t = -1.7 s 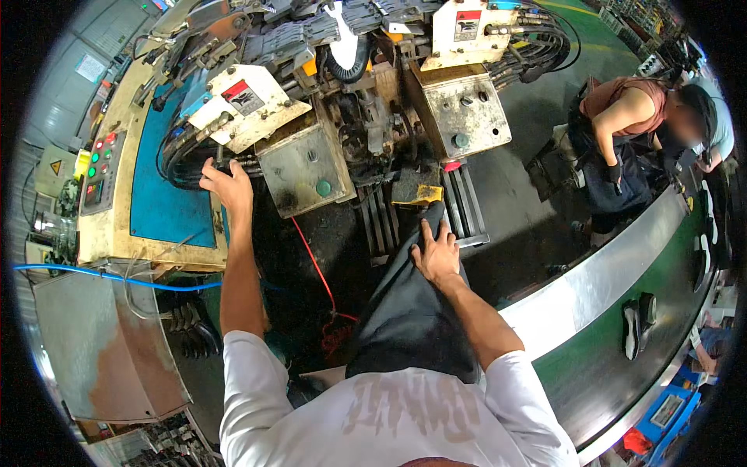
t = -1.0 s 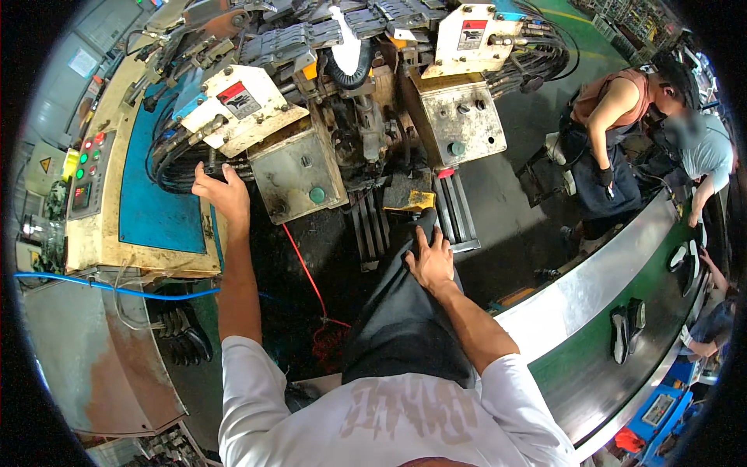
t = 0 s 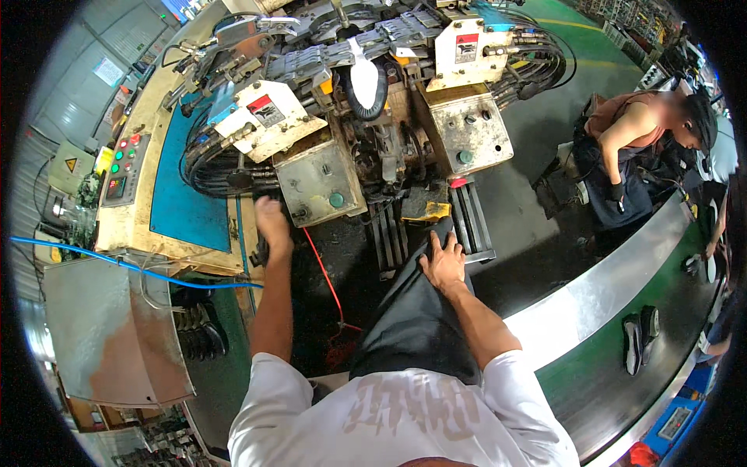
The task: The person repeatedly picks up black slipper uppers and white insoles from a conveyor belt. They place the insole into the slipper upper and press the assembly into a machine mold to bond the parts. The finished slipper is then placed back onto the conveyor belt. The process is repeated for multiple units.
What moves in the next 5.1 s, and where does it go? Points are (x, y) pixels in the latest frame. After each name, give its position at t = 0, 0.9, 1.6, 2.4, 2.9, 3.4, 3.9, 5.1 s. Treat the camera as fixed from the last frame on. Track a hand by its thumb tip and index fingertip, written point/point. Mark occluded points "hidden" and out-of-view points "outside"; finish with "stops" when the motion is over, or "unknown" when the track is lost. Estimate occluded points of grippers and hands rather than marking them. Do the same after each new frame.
black slipper with white insole: (365, 82) (374, 130) (224, 312) (229, 318) stops
black slipper with white insole: (633, 344) (633, 344) (633, 344) (633, 344) (633, 344) (633, 344) (621, 353) (450, 319)
left hand: (273, 201)/(266, 195) (355, 127)/(368, 118) (253, 322)/(229, 308) (298, 313)/(298, 303) (490, 317)/(503, 309) (478, 321)/(486, 315) (479, 319)/(487, 313) (447, 350)/(454, 291)
right hand: (423, 260)/(436, 232) (436, 261)/(451, 234) (445, 254)/(453, 227) (443, 255)/(451, 231) (556, 353)/(563, 349) (576, 406)/(592, 406) (605, 373)/(629, 357) (456, 315)/(484, 274)

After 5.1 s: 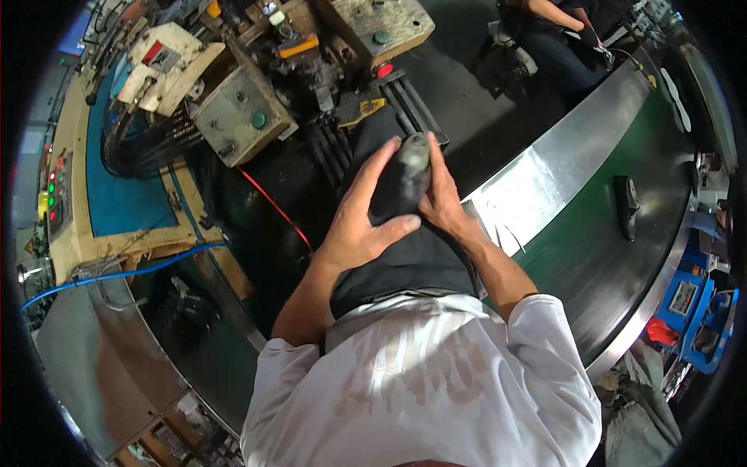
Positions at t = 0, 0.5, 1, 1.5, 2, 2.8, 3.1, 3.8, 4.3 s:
black slipper with white insole: (403, 181) (425, 181) (407, 140) (295, 35) (260, 4) outside outside stops
left hand: (415, 221)/(394, 144) (425, 210)/(433, 165) (398, 113)/(379, 79) (179, 136)/(171, 126) (154, 127)/(151, 124) (153, 134)/(150, 132) (151, 137)/(152, 134) (155, 128)/(152, 124) (154, 127)/(153, 127)
right hand: (415, 192)/(429, 135) (408, 200)/(433, 149) (409, 185)/(432, 128) (346, 107)/(323, 69) (292, 43)/(279, 14) (263, 26)/(247, 0) (251, 9)/outside (292, 62)/(272, 38) (361, 139)/(366, 130)

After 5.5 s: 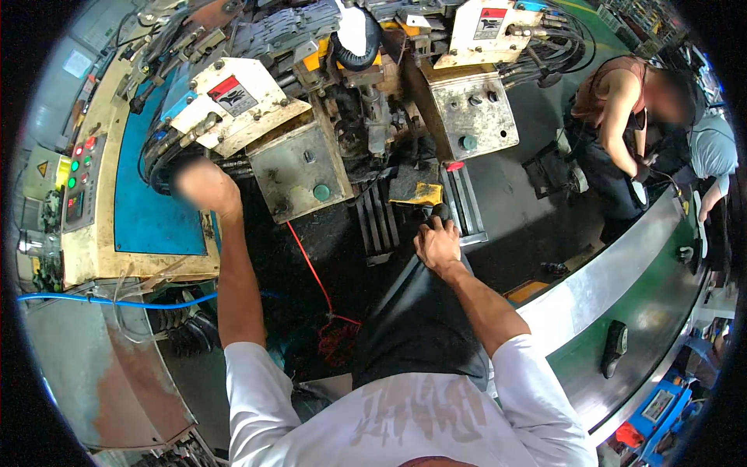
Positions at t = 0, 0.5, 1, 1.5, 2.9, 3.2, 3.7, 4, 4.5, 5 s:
black slipper with white insole: (355, 35) (355, 35) (355, 35) (355, 35) (381, 105) (361, 149) (245, 341) (209, 375) (211, 385) (224, 388)
left hand: (208, 165)/(205, 162) (206, 165)/(203, 164) (204, 167)/(202, 165) (206, 170)/(206, 169) (356, 90)/(364, 83) (358, 186)/(308, 125) (274, 321)/(233, 304) (244, 369)/(212, 363) (239, 395)/(218, 375) (254, 323)/(252, 315)
right hand: (417, 239)/(425, 233) (417, 239)/(424, 230) (414, 230)/(421, 215) (363, 159)/(364, 161) (428, 252)/(430, 232) (434, 248)/(436, 229) (440, 242)/(443, 223) (439, 242)/(442, 222) (441, 242)/(444, 223) (442, 281)/(453, 260)

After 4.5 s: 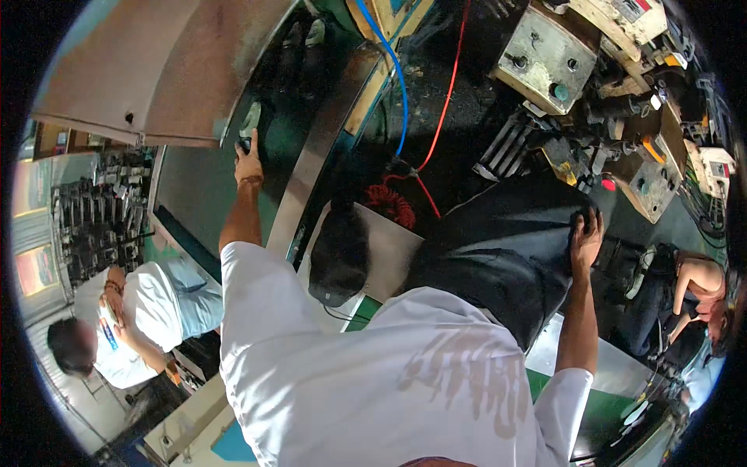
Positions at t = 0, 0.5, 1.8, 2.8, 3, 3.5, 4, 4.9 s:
black slipper with white insole: (539, 414) (539, 414) (527, 382) (573, 286) (571, 285) (572, 262) (666, 209) (674, 113)
left hand: (253, 166)/(254, 129) (355, 112)/(358, 103) (586, 307)/(591, 305) (600, 258)/(606, 249) (599, 255)/(604, 246) (590, 218)/(581, 226) (596, 53)/(596, 37) outside
right hand: (580, 216)/(590, 207) (563, 241)/(575, 236) (528, 394)/(523, 378) (591, 287)/(599, 271) (589, 274)/(598, 262) (523, 295)/(550, 277) (621, 247)/(652, 225) (642, 128)/(664, 111)

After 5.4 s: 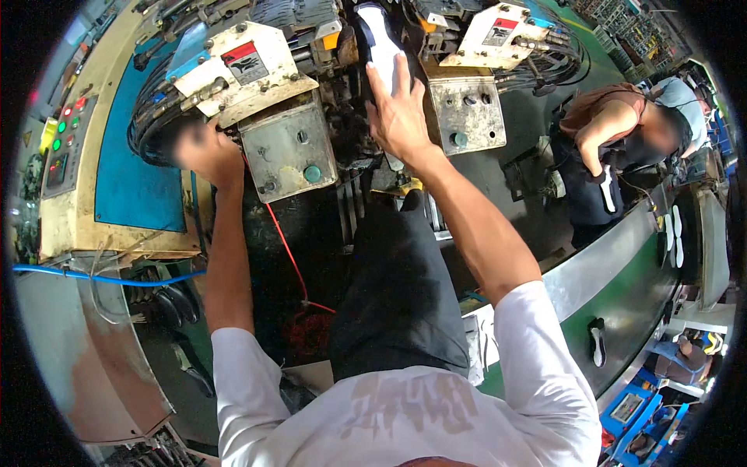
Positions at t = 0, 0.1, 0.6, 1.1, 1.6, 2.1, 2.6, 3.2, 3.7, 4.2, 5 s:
black slipper with white insole: (382, 49) (377, 40) (372, 13) (372, 21) (372, 21) (372, 21) (372, 21) (372, 21) (372, 21) (372, 21) (381, 48)
right hand: (377, 106)/(372, 66) (371, 87)/(364, 48) (361, 51)/(351, 20) (366, 102)/(354, 62) (398, 234)/(400, 222) (401, 230)/(405, 221) (402, 229)/(406, 219) (401, 229)/(407, 220) (402, 228)/(407, 215) (384, 147)/(397, 142) (365, 113)/(373, 102)

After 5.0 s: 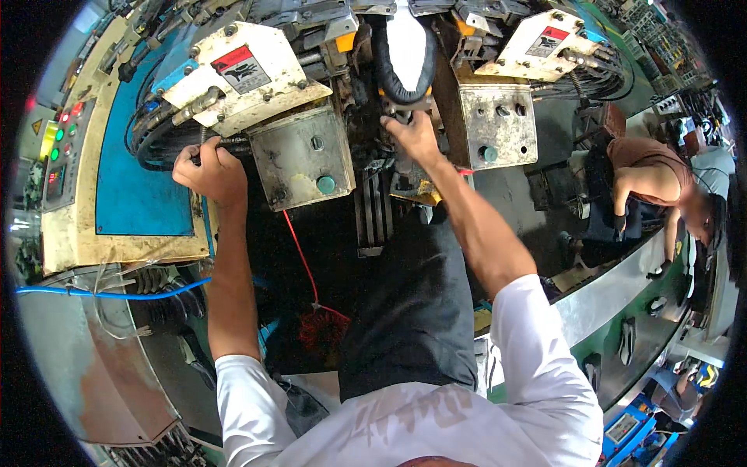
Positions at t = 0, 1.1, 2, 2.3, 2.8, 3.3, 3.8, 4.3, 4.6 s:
black slipper with white insole: (405, 53) (428, 105) (431, 108) (529, 223) outside (199, 360) (194, 364) hidden hidden
left hand: (211, 148)/(215, 137) (211, 150)/(211, 141) (388, 77)/(394, 80) (429, 179)/(420, 100) (373, 334)/(327, 290) (225, 346)/(193, 341) (222, 368)/(205, 348) (203, 362)/(192, 344) (195, 323)/(186, 313)
right hand: (385, 121)/(395, 107) (401, 195)/(421, 169) (438, 281)/(437, 266) (469, 260)/(479, 230) (370, 356)/(391, 300) (433, 310)/(429, 299) (440, 311)/(440, 299) (448, 306)/(446, 295) (489, 318)/(493, 305)

